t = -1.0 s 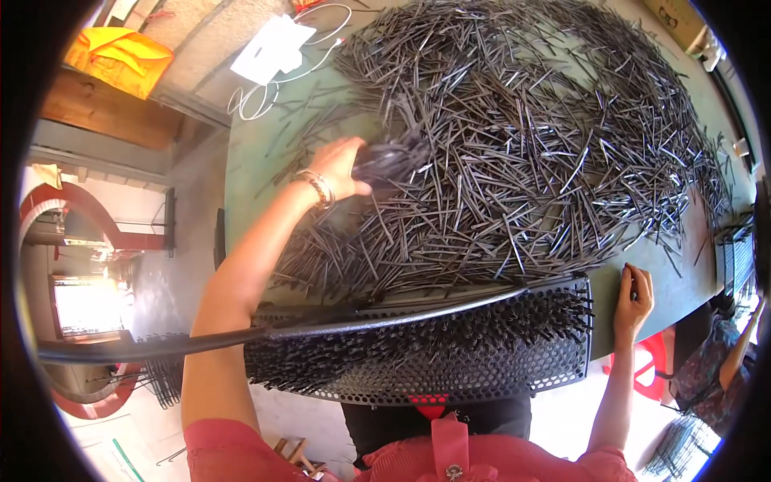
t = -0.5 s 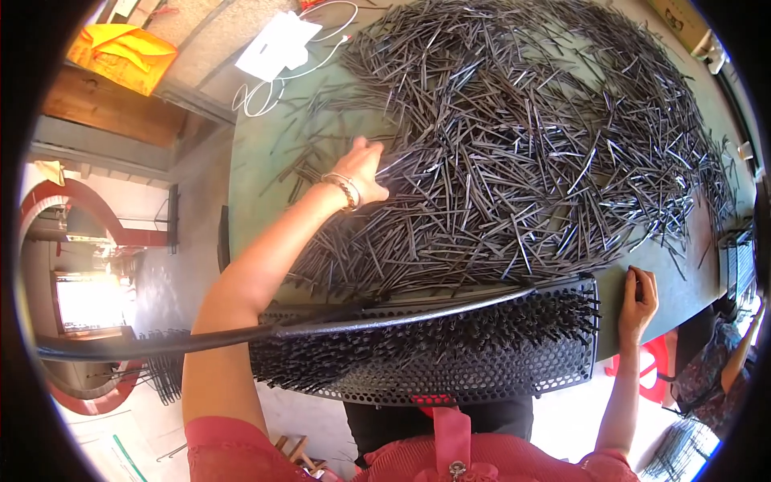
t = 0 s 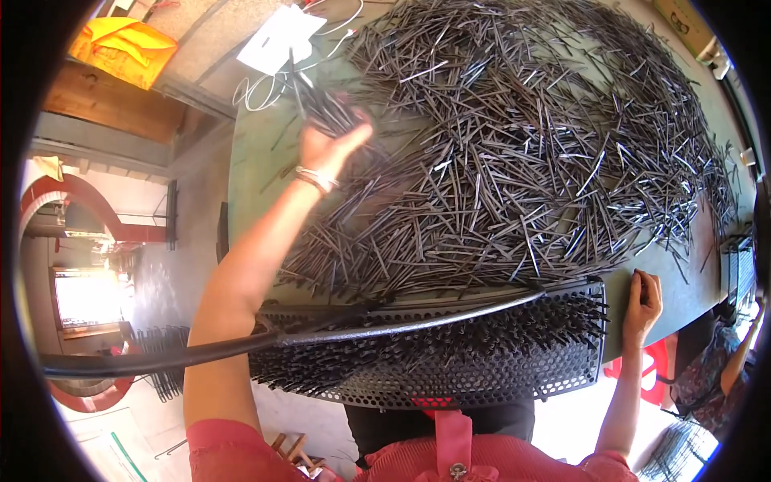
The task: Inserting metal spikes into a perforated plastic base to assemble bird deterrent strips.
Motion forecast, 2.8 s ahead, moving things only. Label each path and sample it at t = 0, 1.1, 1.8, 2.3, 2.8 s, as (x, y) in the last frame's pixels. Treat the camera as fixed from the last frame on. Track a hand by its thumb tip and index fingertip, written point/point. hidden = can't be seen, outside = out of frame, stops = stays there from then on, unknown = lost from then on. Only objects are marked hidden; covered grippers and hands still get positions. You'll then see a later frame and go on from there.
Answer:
bunch of thin dark metal spikes: (328, 112) (333, 101) (293, 119) (141, 308) (376, 444)
left hand: (367, 125)/(351, 100) (351, 81)/(357, 88) (322, 112)/(315, 103) (147, 317)/(157, 273) (400, 463)/(404, 449)
right hand: (638, 278)/(637, 273) (638, 275)/(637, 271) (636, 269)/(635, 265) (628, 369)/(629, 354) (416, 443)/(375, 403)

